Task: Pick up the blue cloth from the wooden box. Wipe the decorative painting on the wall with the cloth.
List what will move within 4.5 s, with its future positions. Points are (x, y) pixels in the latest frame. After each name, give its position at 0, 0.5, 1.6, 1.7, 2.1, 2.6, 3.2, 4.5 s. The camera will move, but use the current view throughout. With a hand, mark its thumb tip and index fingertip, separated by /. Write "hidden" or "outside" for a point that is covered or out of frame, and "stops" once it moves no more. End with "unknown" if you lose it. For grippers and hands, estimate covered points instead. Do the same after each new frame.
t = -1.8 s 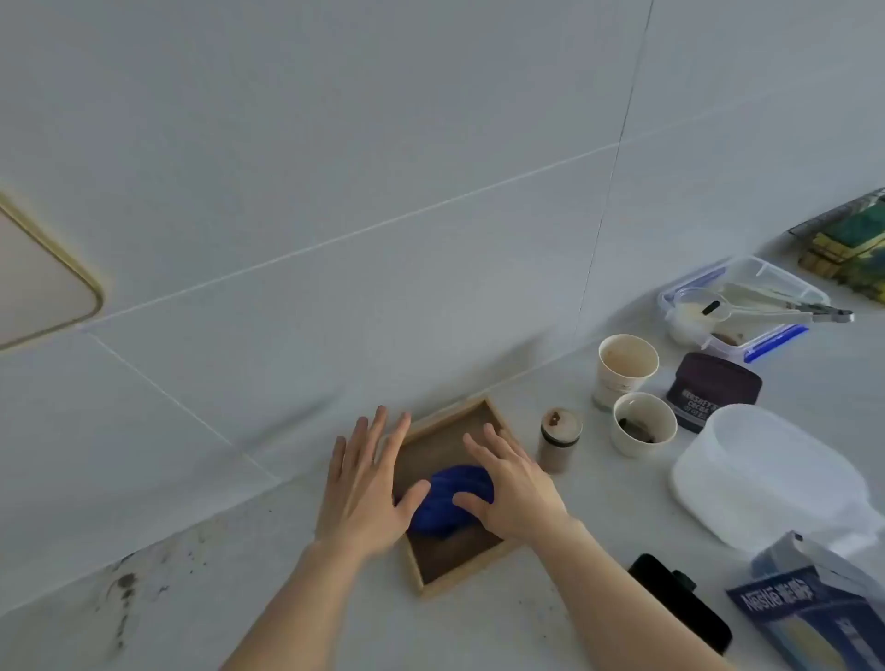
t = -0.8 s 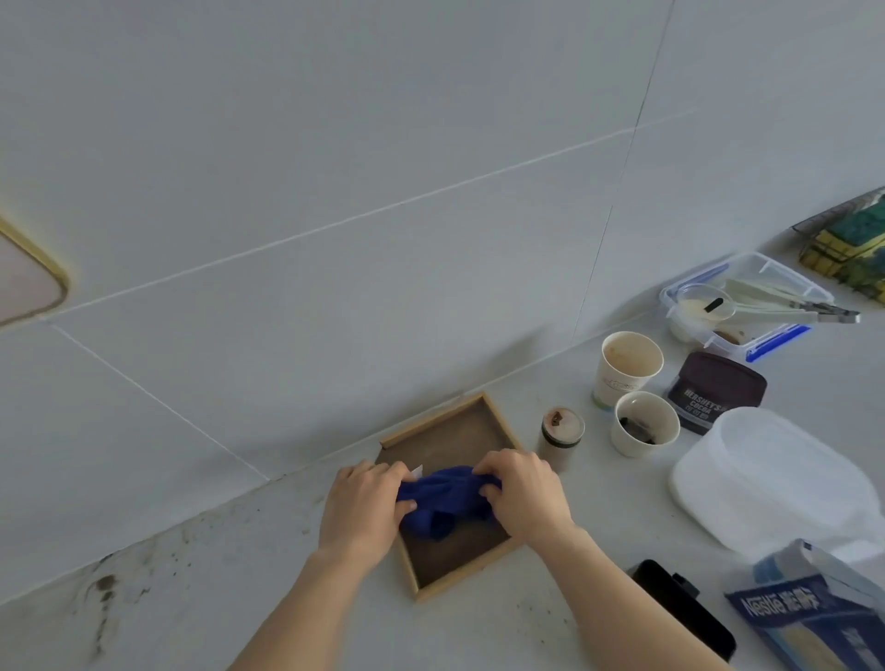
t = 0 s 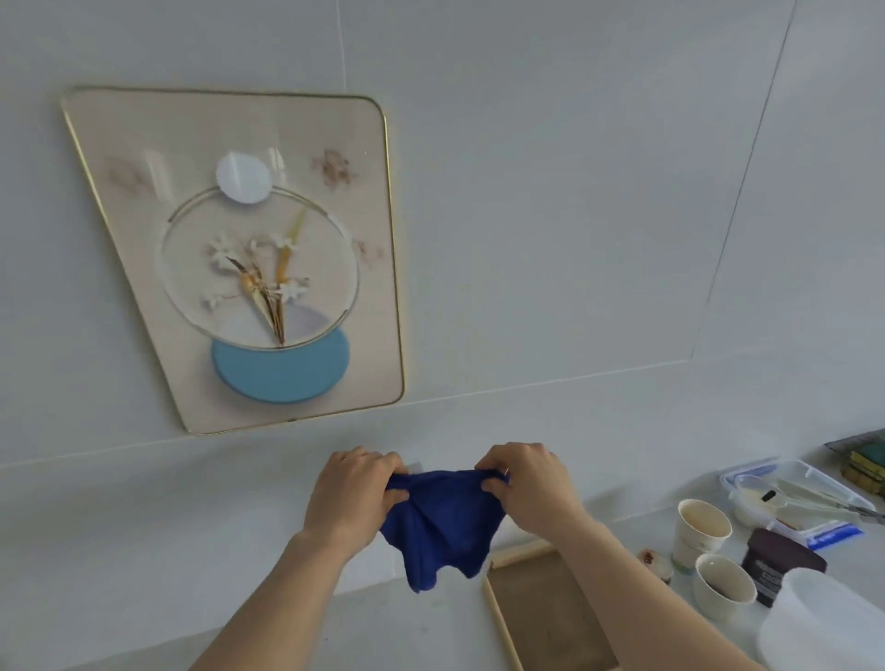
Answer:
blue cloth: (445, 522) (312, 487) (372, 289) (374, 237) (356, 226) (355, 233) (377, 272) (319, 157)
left hand: (406, 479)/(406, 471) (292, 431)/(295, 392) (315, 325)/(308, 289) (303, 296)/(290, 258) (305, 256)/(276, 205) stops
right hand: (494, 477)/(476, 474) (363, 388)/(368, 379) (388, 274)/(391, 262) (383, 244)/(394, 203) (326, 247)/(340, 197) (340, 242)/(343, 213) (368, 292)/(364, 265) (297, 158)/(330, 105)

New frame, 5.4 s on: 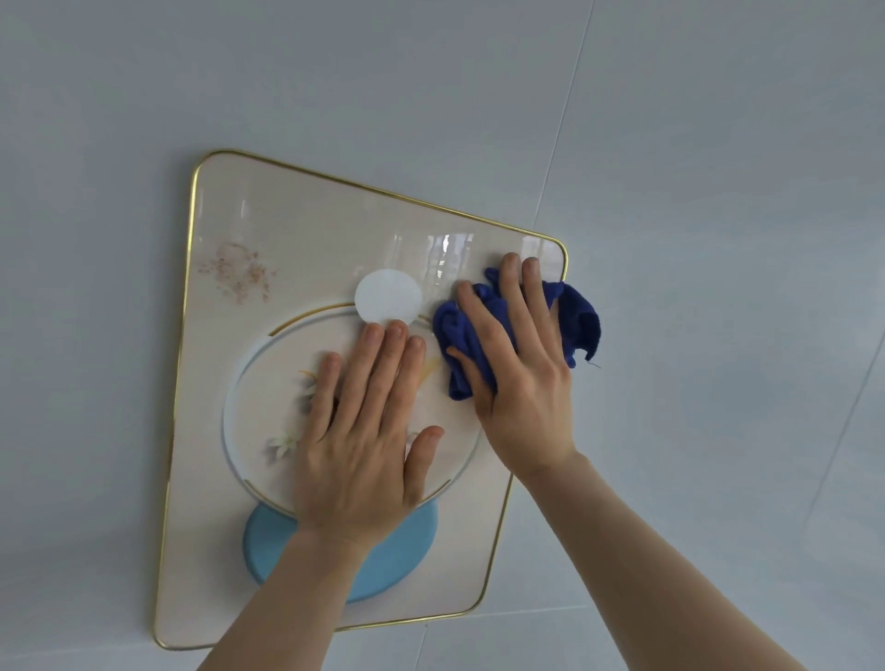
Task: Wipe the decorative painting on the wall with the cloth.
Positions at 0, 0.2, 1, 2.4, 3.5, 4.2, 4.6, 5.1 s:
blue cloth: (514, 329) (534, 380) (539, 497) (266, 243) (283, 330) (303, 351) (299, 430) (293, 434)
left hand: (427, 414)/(404, 335) (427, 413)/(404, 335) (424, 419)/(409, 340) (185, 313)/(172, 235) (233, 342)/(196, 242) (211, 328)/(188, 237) (200, 326)/(185, 240) (185, 315)/(188, 245)
right hand: (466, 331)/(478, 289) (494, 389)/(500, 343) (545, 475)/(542, 432) (232, 256)/(231, 209) (250, 354)/(227, 309) (270, 364)/(262, 331) (269, 449)/(241, 420) (274, 445)/(235, 421)

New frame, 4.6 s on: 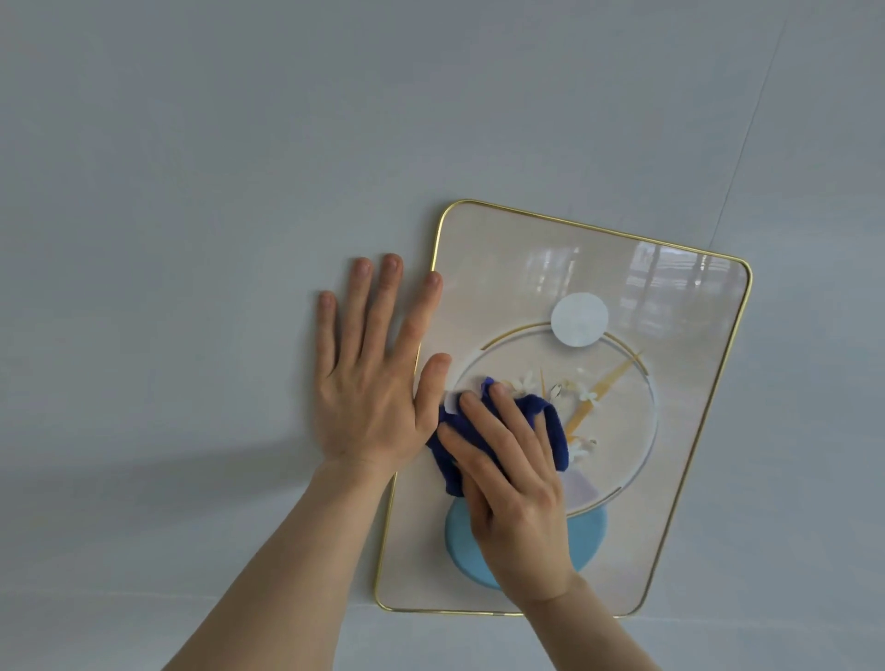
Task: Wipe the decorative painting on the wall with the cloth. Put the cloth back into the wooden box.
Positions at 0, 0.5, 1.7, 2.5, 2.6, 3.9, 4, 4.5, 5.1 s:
blue cloth: (498, 434) (499, 438) outside (544, 499) (523, 464) (455, 569) (452, 670) outside outside
left hand: (436, 346)/(421, 275) (435, 338)/(425, 279) outside (440, 460)/(423, 382) (426, 432)/(422, 354) (402, 406)/(417, 346) (411, 406)/(424, 345) outside/(551, 629) outside
right hand: (473, 449)/(450, 424) (483, 447)/(452, 425) outside (570, 436)/(574, 430) (531, 409)/(538, 396) (461, 623)/(437, 602) outside/(460, 666) outside outside

